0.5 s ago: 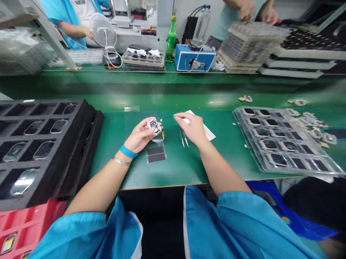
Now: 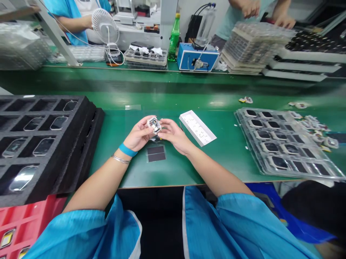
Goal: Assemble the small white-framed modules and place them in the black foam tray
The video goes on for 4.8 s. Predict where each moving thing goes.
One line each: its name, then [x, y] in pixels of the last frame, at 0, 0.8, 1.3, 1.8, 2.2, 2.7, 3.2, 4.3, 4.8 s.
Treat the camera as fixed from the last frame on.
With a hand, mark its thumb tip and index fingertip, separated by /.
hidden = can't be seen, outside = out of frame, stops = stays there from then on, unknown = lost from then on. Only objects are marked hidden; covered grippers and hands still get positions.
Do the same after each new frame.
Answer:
white-framed module with yellow battery: [155, 126] [161, 134] [161, 138] [148, 128] [154, 135] stops
left hand: [155, 129]/[155, 118] [161, 135]/[164, 127] [164, 137]/[164, 132] [150, 125]/[150, 123] [157, 133]/[156, 130] [156, 133]/[157, 130] [156, 133]/[157, 130] [160, 136]/[162, 131] [159, 134]/[159, 130]
right hand: [159, 134]/[161, 124] [168, 132]/[165, 127] [163, 129]/[159, 127] [158, 137]/[152, 131] [163, 142]/[161, 143] [162, 141]/[162, 144] [162, 142]/[162, 142] [158, 139]/[162, 135] [160, 137]/[160, 138]

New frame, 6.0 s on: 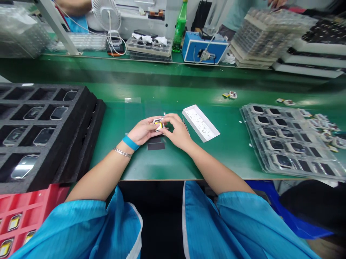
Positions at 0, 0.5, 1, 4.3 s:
white-framed module with yellow battery: [159, 124] [158, 123] [70, 145] outside
left hand: [162, 125]/[164, 118] [165, 127]/[164, 120] [70, 153]/[68, 128] [168, 115]/[170, 119]
right hand: [161, 128]/[159, 122] [157, 130]/[157, 117] [160, 124]/[161, 117] [165, 122]/[158, 118]

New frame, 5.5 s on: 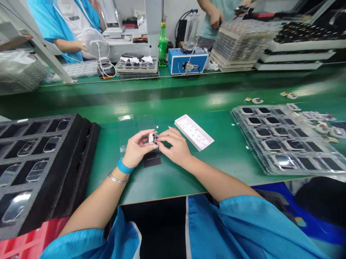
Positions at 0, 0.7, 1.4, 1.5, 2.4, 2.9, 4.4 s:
white-framed module with yellow battery: [152, 138] [153, 139] [156, 139] [156, 140] [152, 140] [158, 146] [150, 148]
left hand: [158, 148]/[154, 132] [154, 143]/[153, 131] [158, 148]/[155, 133] [159, 148]/[156, 133] [151, 141]/[154, 129] [160, 144]/[162, 139] [152, 144]/[152, 141]
right hand: [158, 141]/[157, 143] [179, 126]/[175, 125] [161, 139]/[160, 141] [161, 139]/[160, 141] [166, 145]/[162, 140] [159, 137]/[154, 135] [153, 148]/[159, 147]

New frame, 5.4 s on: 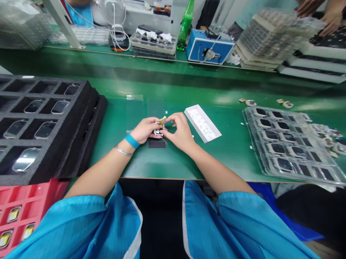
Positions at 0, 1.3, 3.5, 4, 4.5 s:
white-framed module with yellow battery: [159, 129] [164, 124] outside outside outside
left hand: [163, 127]/[162, 125] [169, 126]/[168, 118] outside outside [5, 129]/outside
right hand: [162, 131]/[165, 123] [162, 129]/[162, 114] unknown

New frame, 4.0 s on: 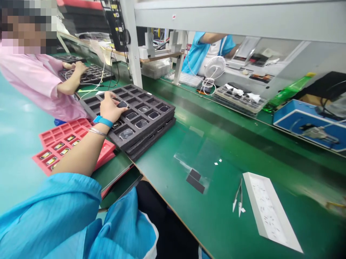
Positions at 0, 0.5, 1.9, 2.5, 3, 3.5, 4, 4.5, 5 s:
white-framed module with yellow battery: hidden [318, 173] [234, 172] [226, 172] [215, 161] [214, 165] [213, 164] [214, 164] [214, 161]
left hand: [127, 110]/[116, 97] [127, 111]/[119, 99] [131, 107]/[116, 104] [218, 175]/[224, 159] [217, 170]/[224, 155] [216, 179]/[219, 161] [219, 180]/[220, 163] [217, 178]/[222, 161] [214, 167]/[218, 155]

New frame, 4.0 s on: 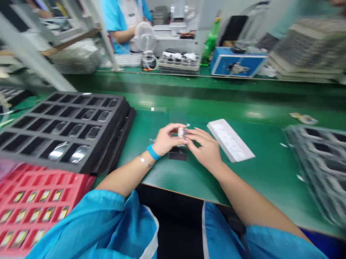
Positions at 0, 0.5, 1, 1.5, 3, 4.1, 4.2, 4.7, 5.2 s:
white-framed module with yellow battery: [182, 133] [182, 133] [181, 130] [181, 132] [183, 144] [173, 139] [173, 139] [177, 141] [178, 143]
left hand: [191, 143]/[186, 128] [188, 143]/[187, 127] [183, 135]/[183, 123] [182, 134]/[183, 124] [187, 144]/[190, 140] [177, 138]/[179, 135] [177, 138]/[179, 135] [181, 140]/[182, 137] [184, 142]/[184, 140]
right hand: [187, 139]/[182, 139] [196, 133]/[193, 135] [193, 133]/[193, 128] [195, 136]/[194, 130] [186, 137]/[182, 133] [178, 147]/[178, 149] [179, 148]/[178, 150] [182, 140]/[186, 141] [180, 142]/[185, 141]

